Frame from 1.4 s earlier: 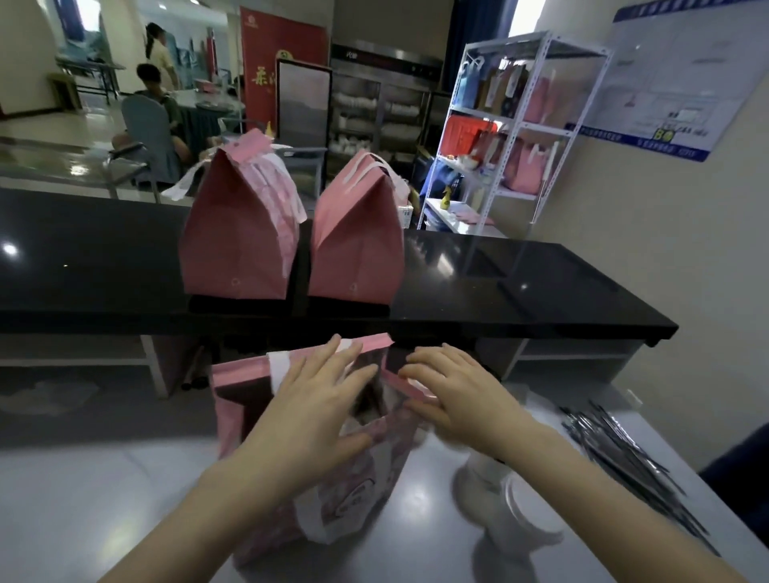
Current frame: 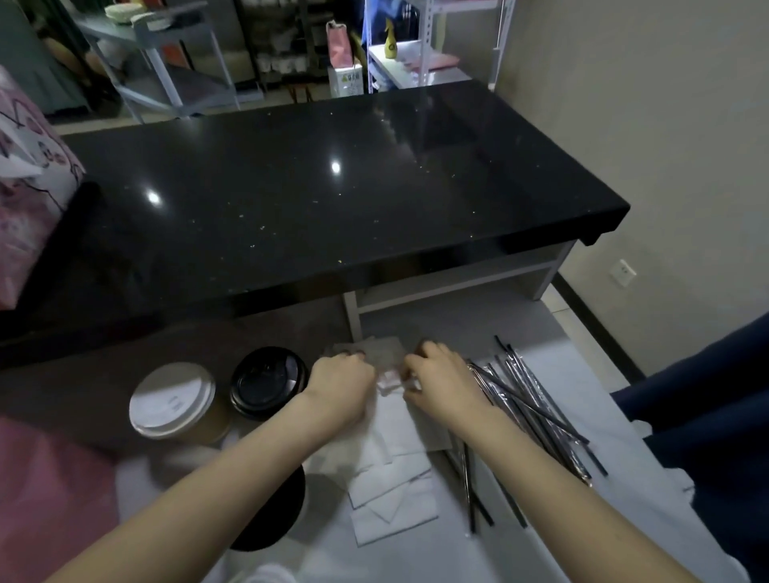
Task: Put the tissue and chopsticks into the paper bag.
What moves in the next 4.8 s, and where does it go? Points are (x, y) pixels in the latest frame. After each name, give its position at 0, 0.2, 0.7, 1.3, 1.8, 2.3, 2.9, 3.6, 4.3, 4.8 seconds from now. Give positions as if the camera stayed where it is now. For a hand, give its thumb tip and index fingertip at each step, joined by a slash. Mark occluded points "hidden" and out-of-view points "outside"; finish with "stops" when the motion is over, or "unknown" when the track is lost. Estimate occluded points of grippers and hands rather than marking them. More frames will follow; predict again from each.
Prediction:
pink bag with white handles and cat print: (50, 499) (50, 499) (50, 499) (50, 499) (50, 499) (50, 499) (50, 499) (89, 511) outside outside
white folded tissue: (394, 415) (400, 414) (398, 393) (410, 383) (409, 395) (407, 380) (51, 392) outside (54, 472) (54, 472)
left hand: (355, 388)/(362, 377) (364, 396)/(362, 385) (377, 374)/(378, 362) (384, 351)/(385, 328) (395, 386)/(397, 371) (388, 378)/(389, 372) outside outside outside (409, 460)/(417, 444)
right hand: (404, 386)/(405, 369) (412, 379)/(411, 373) (398, 400)/(403, 388) (434, 357)/(437, 336) (419, 390)/(421, 375) (431, 383)/(421, 370) outside outside outside (449, 468)/(453, 449)

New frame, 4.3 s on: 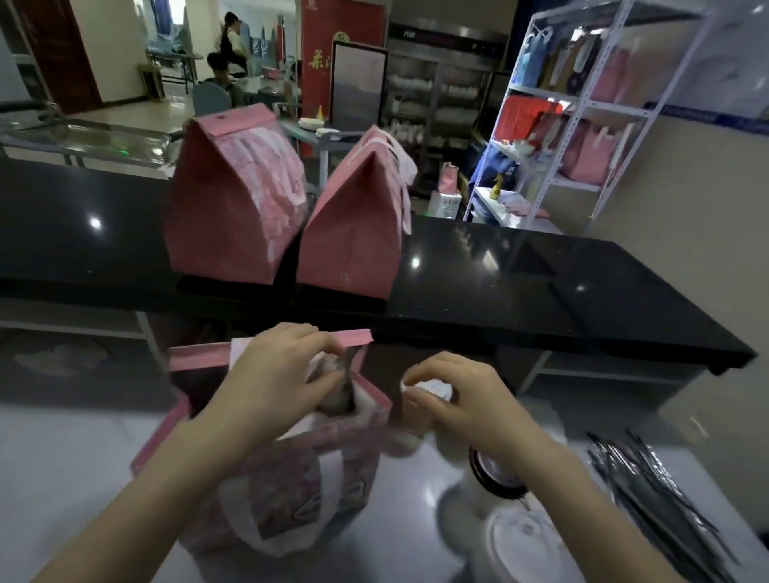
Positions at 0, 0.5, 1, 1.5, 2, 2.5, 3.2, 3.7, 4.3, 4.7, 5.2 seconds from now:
pink bag with white handles and cat print: (276, 457) (283, 444) (283, 444) (283, 444) (283, 444) (283, 444) (283, 444) (279, 461) (286, 450) (293, 439) (293, 446)
dark wrapped chopsticks: (629, 515) (629, 515) (624, 513) (629, 509) (658, 491) (568, 422) (268, 411) (219, 391) hidden hidden hidden
left hand: (341, 371)/(342, 351) (632, 466)/(630, 461) (614, 475)/(629, 472) (628, 490)/(625, 476) (646, 487)/(655, 476) (551, 424)/(562, 415) (240, 436)/(240, 384) (198, 476)/(197, 346) (209, 470)/(200, 344) (231, 413)/(211, 312) (234, 402)/(207, 380)
right hand: (407, 392)/(405, 388) (650, 486)/(644, 478) (633, 499)/(655, 494) (642, 511)/(643, 500) (687, 508)/(673, 494) (597, 441)/(588, 421) (314, 413)/(287, 400) (264, 399)/(232, 391) (314, 390)/(296, 358) (324, 336)/(319, 326) (318, 383)/(311, 381)

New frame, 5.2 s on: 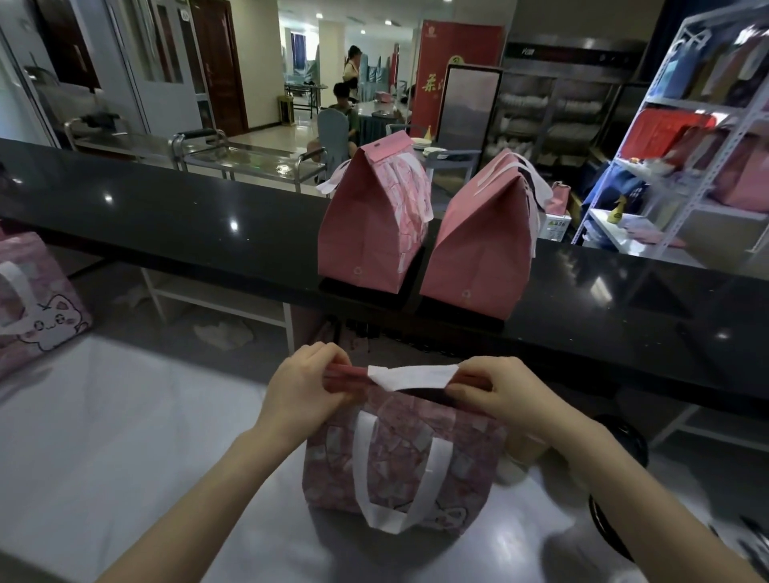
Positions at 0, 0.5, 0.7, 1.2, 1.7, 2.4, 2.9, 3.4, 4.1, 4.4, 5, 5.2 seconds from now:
pink bag with white handles and cat print: (402, 447) (394, 453) (393, 452) (395, 452) (396, 455) (394, 454) (374, 445) (352, 438) (349, 440) (330, 471) (222, 347) (236, 268)
left hand: (366, 394)/(347, 372) (334, 396)/(336, 391) (334, 404)/(342, 386) (343, 391)/(347, 381) (401, 401)/(406, 373) (387, 388)/(390, 363) (310, 393)/(310, 389) (246, 409)/(261, 418) (258, 552)/(265, 467) outside/(209, 559) outside (43, 359)/(20, 282)
right hand: (444, 392)/(441, 389) (472, 419)/(460, 404) (466, 428)/(461, 409) (475, 402)/(471, 400) (423, 402)/(414, 379) (419, 371)/(412, 367) (445, 378)/(431, 377) (393, 360)/(396, 331) outside/(351, 496) outside (83, 533)/(134, 421) (128, 374)/(152, 287)

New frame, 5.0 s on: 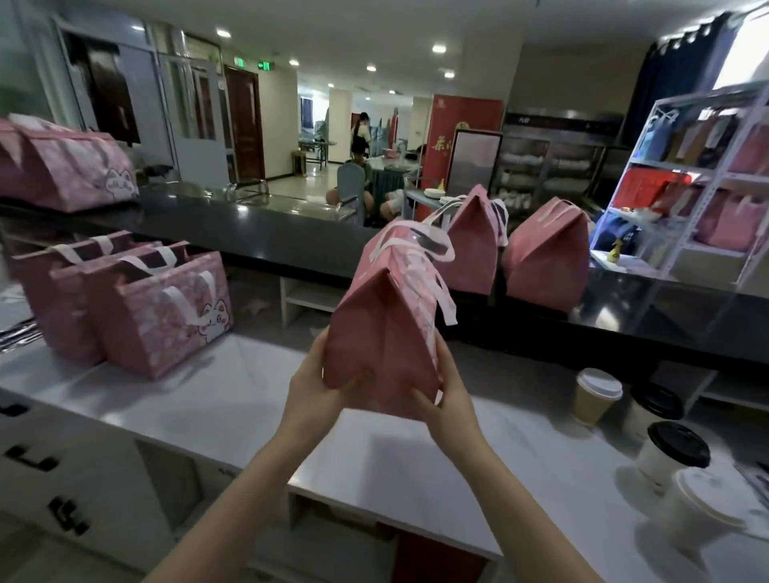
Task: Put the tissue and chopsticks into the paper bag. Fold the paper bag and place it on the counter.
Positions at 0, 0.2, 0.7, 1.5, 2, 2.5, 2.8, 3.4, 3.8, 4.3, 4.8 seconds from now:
pink bag with white handles and cat print: (387, 325) (376, 270) (391, 235) (397, 231) (387, 232) stops
pink bag with white handles and cat print: (162, 313) (162, 313) (162, 313) (162, 313) (162, 313) (162, 313) (174, 319) (183, 322) (269, 337) (447, 382) (498, 392)
left hand: (374, 371)/(347, 326) (360, 304)/(338, 265) (363, 252)/(355, 216) (370, 256)/(360, 226) (293, 281)/(290, 269) (152, 300)/(146, 289) (144, 283)/(141, 265) (134, 292)/(131, 286) (227, 305)/(226, 300) (416, 349)/(416, 345) (474, 352)/(475, 348)
right hand: (407, 387)/(432, 328) (389, 319)/(411, 268) (385, 257)/(408, 227) (395, 256)/(415, 237) (338, 278)/(337, 261) (223, 287)/(215, 274) (179, 270)/(167, 257) (193, 271)/(194, 272) (287, 298)/(290, 300) (474, 357)/(476, 359) (542, 363)/(545, 367)

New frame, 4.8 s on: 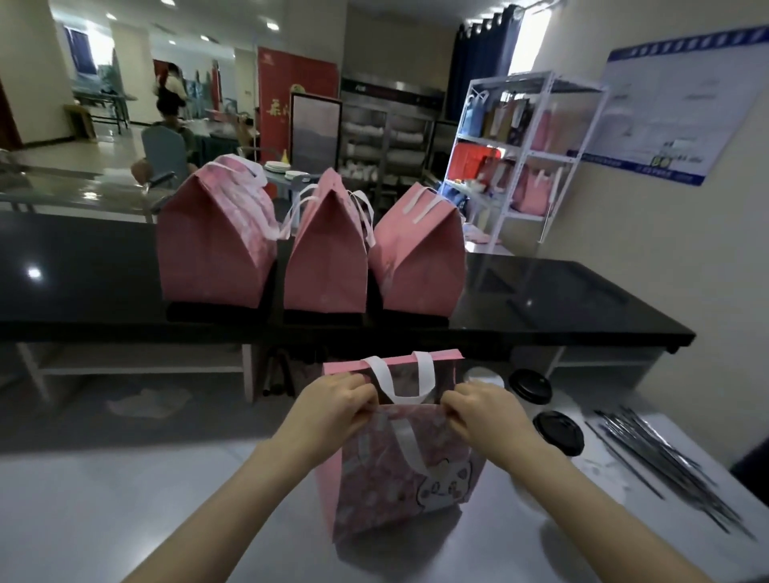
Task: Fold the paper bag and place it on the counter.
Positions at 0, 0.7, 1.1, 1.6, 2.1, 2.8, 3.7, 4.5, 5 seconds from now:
pink bag with white handles and cat print: (399, 451) (447, 438) (483, 447) (485, 442) (471, 448) (460, 440) (449, 441) (420, 439) (428, 433)
white paper cup with white lid: (590, 500) (590, 500) (590, 500) (597, 505) (607, 437) (465, 373) (406, 440) (371, 447) (385, 457)
left hand: (364, 416)/(364, 414) (410, 424)/(414, 417) (486, 420)/(490, 402) (544, 435)/(545, 415) (425, 385)/(430, 369) (428, 427)/(418, 353) (434, 497)/(411, 375) (405, 491)/(371, 377) (416, 491)/(380, 374)
right hand: (445, 408)/(447, 408) (485, 409)/(475, 395) (562, 434)/(546, 421) (594, 512)/(574, 459) (609, 448)/(577, 390) (468, 380)/(438, 332) (410, 454)/(388, 401) (378, 462)/(353, 409) (397, 466)/(364, 428)

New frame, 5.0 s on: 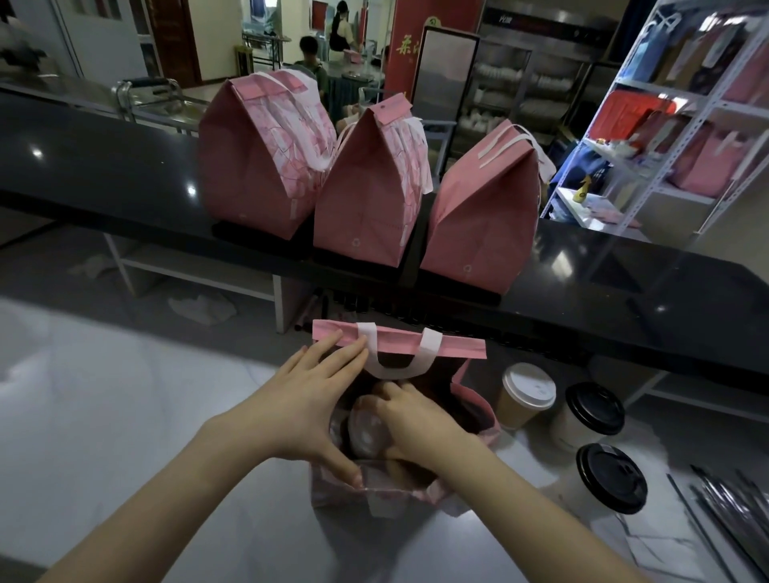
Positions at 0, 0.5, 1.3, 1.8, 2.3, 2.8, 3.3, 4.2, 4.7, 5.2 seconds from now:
pink bag with white handles and cat print: (402, 421) (397, 413) (402, 406) (429, 422) (439, 429) (432, 425) (424, 422) (426, 430) (426, 424) (425, 421)
white paper cup with white lid: (369, 428) (363, 413) hidden hidden (407, 416) stops
brown paper cup with white lid: (524, 397) (524, 397) (524, 397) (522, 396) (505, 392) (502, 394) (495, 324) (442, 392) (434, 381) (434, 408)
left hand: (363, 480)/(369, 337) (366, 437)/(391, 329) (407, 367)/(407, 307) (451, 406)/(469, 337) (462, 444)/(448, 346) (455, 438)/(443, 348) (459, 434)/(436, 335) (441, 473)/(429, 346) (440, 476)/(422, 347) (432, 465)/(414, 342)
right hand: (378, 442)/(356, 391) (355, 435)/(353, 390) (480, 418)/(476, 381) (538, 393)/(530, 360) (519, 414)/(507, 374) (508, 409)/(506, 364) (531, 354)/(511, 278) (461, 415)/(431, 362) (442, 412)/(431, 354) (438, 431)/(431, 374)

